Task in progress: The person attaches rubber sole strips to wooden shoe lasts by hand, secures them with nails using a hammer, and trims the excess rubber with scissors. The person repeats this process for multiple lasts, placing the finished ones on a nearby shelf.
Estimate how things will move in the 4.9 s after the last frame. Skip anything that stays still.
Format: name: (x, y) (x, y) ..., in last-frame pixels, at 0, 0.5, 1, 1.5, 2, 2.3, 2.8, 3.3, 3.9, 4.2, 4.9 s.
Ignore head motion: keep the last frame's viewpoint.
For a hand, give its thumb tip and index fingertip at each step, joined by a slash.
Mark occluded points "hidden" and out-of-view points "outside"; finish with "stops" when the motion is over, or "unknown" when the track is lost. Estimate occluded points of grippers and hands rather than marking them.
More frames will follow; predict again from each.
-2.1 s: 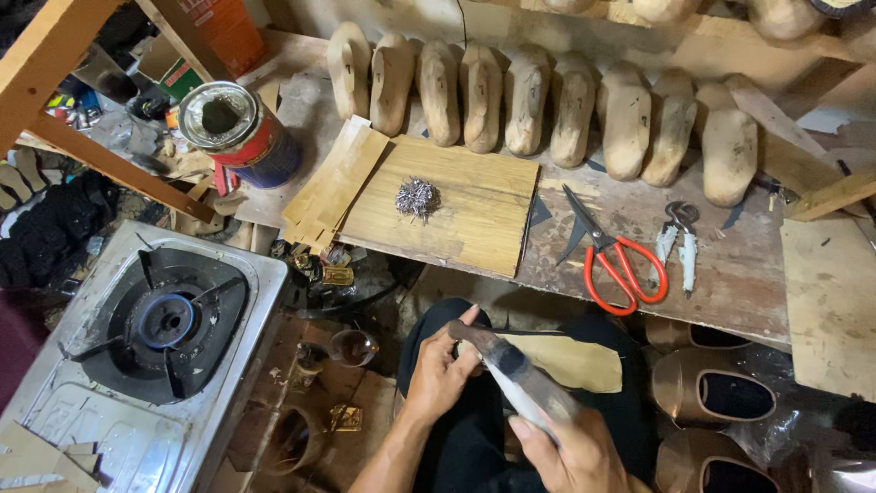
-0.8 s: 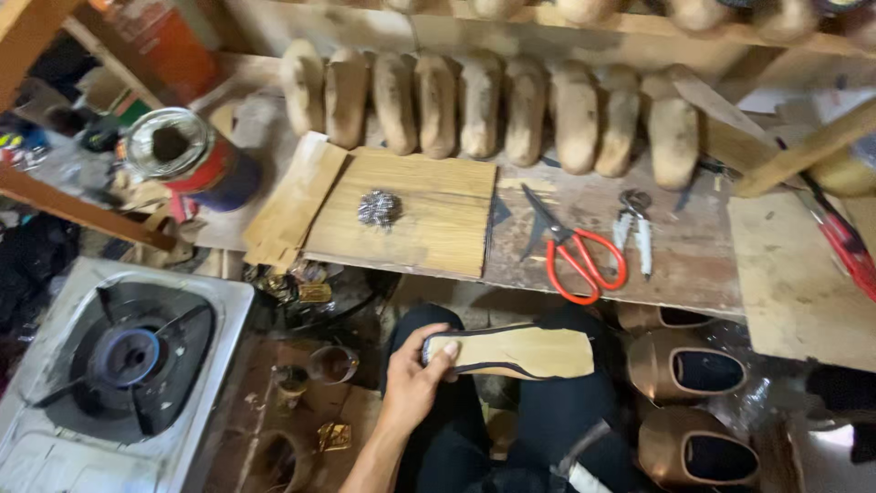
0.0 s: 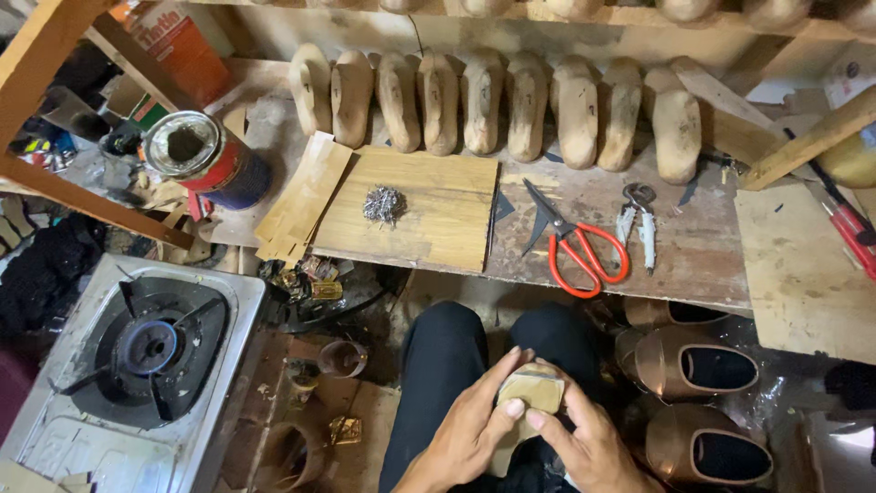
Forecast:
hammer with white-wrapped handle: (570, 460) (570, 460) (570, 460) (570, 460) (570, 460) (570, 460) (570, 460) (570, 462) (548, 371) (555, 360) (550, 365)
wooden shoe last with tacked-on sole: (524, 408) (512, 352) (509, 357) (506, 356) (509, 362) (503, 362) (501, 366) stops
left hand: (516, 409)/(515, 357) (508, 327)/(509, 312) (504, 313)/(504, 307) (500, 312)/(505, 306) (510, 316)/(503, 301) (504, 318)/(504, 303) (504, 324)/(506, 318) (504, 325)/(506, 322) (501, 325)/(503, 322) (508, 325)/(506, 319) (514, 338)/(504, 299)
right hand: (538, 415)/(543, 365) (536, 324)/(539, 292) (417, 212)/(415, 199) (413, 201)/(417, 205) (531, 314)/(531, 321) (520, 318)/(524, 319) (513, 320)/(516, 316) (568, 454)/(573, 428) (550, 384)/(543, 363) (556, 379)/(554, 376) (559, 378)/(555, 370)

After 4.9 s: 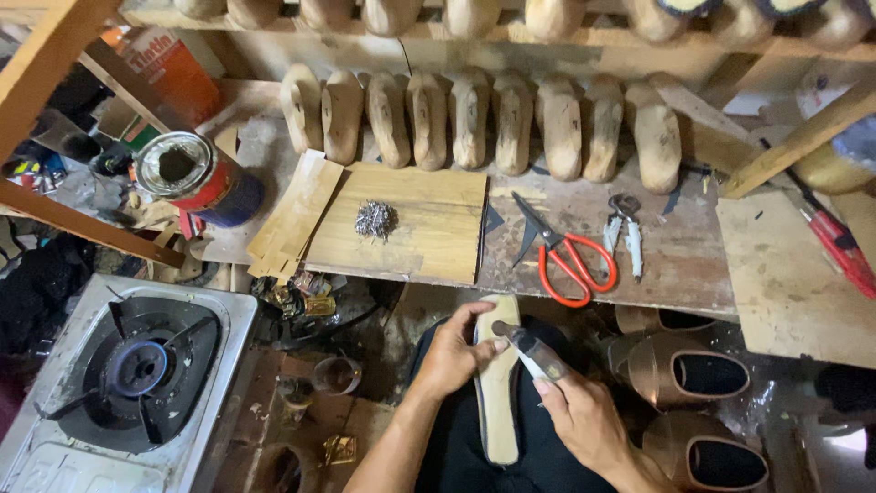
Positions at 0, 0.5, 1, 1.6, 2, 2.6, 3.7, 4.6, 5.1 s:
hammer with white-wrapped handle: (541, 373) (696, 276) (707, 294) stops
red-handled scissors: (558, 246) (558, 246) (558, 246) (553, 247) (565, 310) (530, 410) (529, 402) (530, 388) (543, 385)
wooden shoe last with tacked-on sole: (498, 379) (498, 379) (519, 336) (488, 365) (468, 379) (471, 402) (463, 398) (473, 399) (479, 398)
left hand: (506, 348)/(495, 309) (499, 349)/(488, 305) (486, 298)/(473, 245) (462, 308)/(469, 286) (444, 320)/(453, 302) (443, 349)/(455, 330) (429, 343)/(442, 327) (447, 348)/(458, 324) (460, 345)/(472, 322)
right hand: (550, 386)/(547, 379) (683, 289)/(696, 258) (551, 371)/(536, 358) (566, 285)/(575, 255) (564, 354)/(560, 321) (537, 442)/(543, 403) (528, 427)/(543, 403) (525, 411)/(543, 396) (537, 404)/(557, 395)

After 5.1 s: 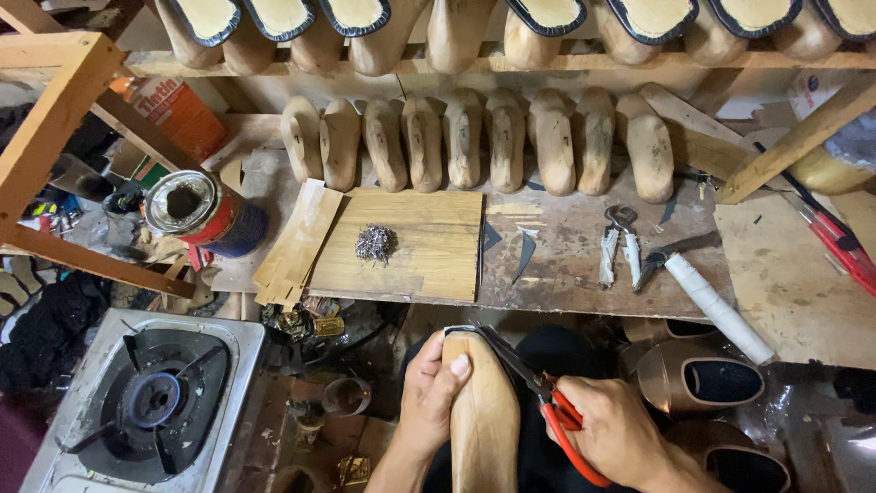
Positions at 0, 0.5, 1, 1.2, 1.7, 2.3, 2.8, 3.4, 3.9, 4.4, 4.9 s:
red-handled scissors: (547, 397) (556, 385) (613, 313) (559, 343) (550, 386) (556, 408) (581, 332) (625, 311) (549, 378) (517, 385) (546, 409)
wooden shoe last with tacked-on sole: (483, 414) (486, 419) (467, 383) (416, 337) (382, 346) (362, 370) (430, 343) (499, 343) (400, 383) (422, 419) (433, 450)
left hand: (462, 361)/(474, 337) (475, 370)/(486, 341) (505, 364)/(511, 328) (496, 362)/(492, 338) (462, 379)/(454, 343) (455, 413)/(451, 378) (478, 414)/(471, 373) (437, 393)/(439, 357) (419, 363)/(417, 346) (470, 391)/(473, 372) (485, 426)/(485, 407)
right hand: (543, 417)/(563, 407) (537, 401)/(556, 395) (569, 323)/(553, 331) (519, 361)/(513, 369) (540, 416)/(553, 387) (544, 431)/(572, 419) (569, 369)/(560, 355) (591, 329)/(587, 312) (540, 408)/(562, 395) (532, 413)/(528, 370) (561, 425)/(580, 404)

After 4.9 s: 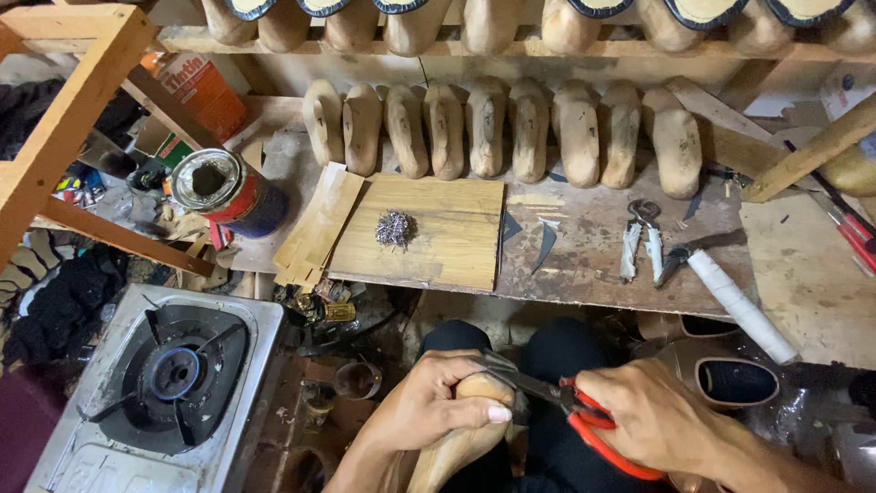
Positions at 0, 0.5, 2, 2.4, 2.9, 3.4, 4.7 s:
red-handled scissors: (572, 401) (577, 246) stops
wooden shoe last with tacked-on sole: (461, 435) (487, 371) (731, 145) (717, 134) stops
wooden shoe last: (675, 145) (675, 145) (675, 145) (677, 148) (661, 146) (594, 222) (531, 354)
left hand: (502, 416)/(501, 398) (479, 297)/(484, 293) (485, 263)/(487, 248) (487, 266)/(490, 252) (489, 264)/(493, 250) (522, 276)/(502, 232) (486, 383)/(524, 339)
right hand: (575, 419)/(596, 400) (579, 260)/(596, 241) (724, 187)/(725, 192) (681, 186)/(709, 158) (669, 159)/(689, 165) (627, 279)/(635, 251) (675, 189)/(700, 169)

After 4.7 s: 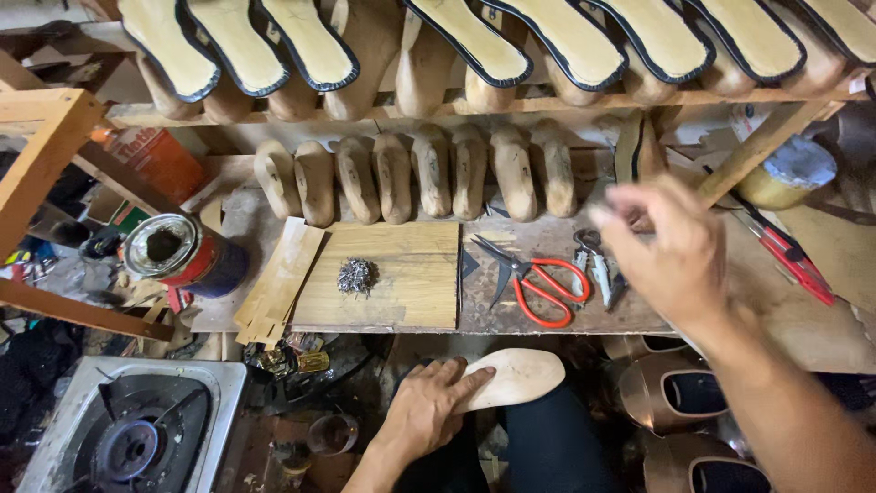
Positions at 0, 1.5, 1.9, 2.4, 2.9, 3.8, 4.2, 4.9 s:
wooden shoe last: (495, 381) (486, 386) (499, 390) (499, 393) (502, 397) (497, 400) (502, 397) (507, 390)
tan sole with black rubber edge: (572, 38) (557, 372) (502, 382) (500, 385) (503, 390) (496, 404) (501, 394) (503, 386)
left hand: (458, 416)/(489, 367) (450, 425)/(449, 369) (449, 420)/(436, 365) (451, 422)/(437, 366) (453, 390)/(450, 376) (429, 410)/(427, 389) (449, 385)/(444, 373) (454, 377)/(451, 370)
right hand: (596, 217)/(613, 197) (529, 410)/(509, 387) (469, 408)/(461, 382) (467, 411)/(460, 384) (465, 416)/(466, 380) (567, 391)/(560, 370) (479, 321)/(476, 308) (374, 253)/(373, 252)

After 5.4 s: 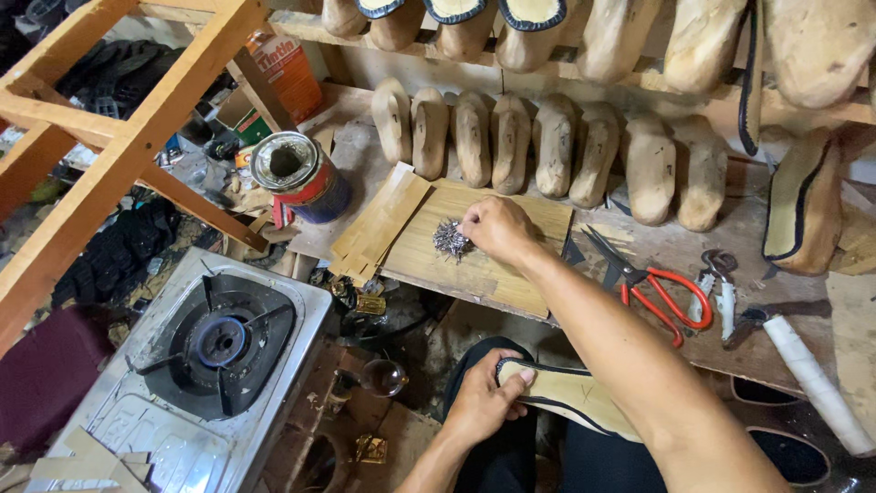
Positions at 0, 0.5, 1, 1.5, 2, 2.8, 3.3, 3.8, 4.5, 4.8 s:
hammer with white-wrapped handle: (808, 371) (808, 371) (808, 371) (808, 371) (808, 371) (808, 371) (808, 371) (802, 359) (593, 409) (594, 432)
wooden shoe last: (572, 401) (574, 399) (578, 402) (578, 404) (575, 403) (579, 399) (583, 395) (580, 401) (558, 390) (561, 392)
tan sole with black rubber edge: (575, 398) (576, 396) (583, 398) (582, 400) (579, 399) (583, 395) (586, 393) (582, 398) (560, 386) (564, 388)
right hand: (460, 231)/(466, 232) (482, 231)/(483, 235) (514, 367)/(519, 359) (507, 363)/(512, 355) (505, 359)/(511, 355) (506, 361)/(514, 360) (502, 378)/(503, 366) (786, 369)/(823, 341) (564, 430)/(570, 388) (571, 440)/(578, 391)

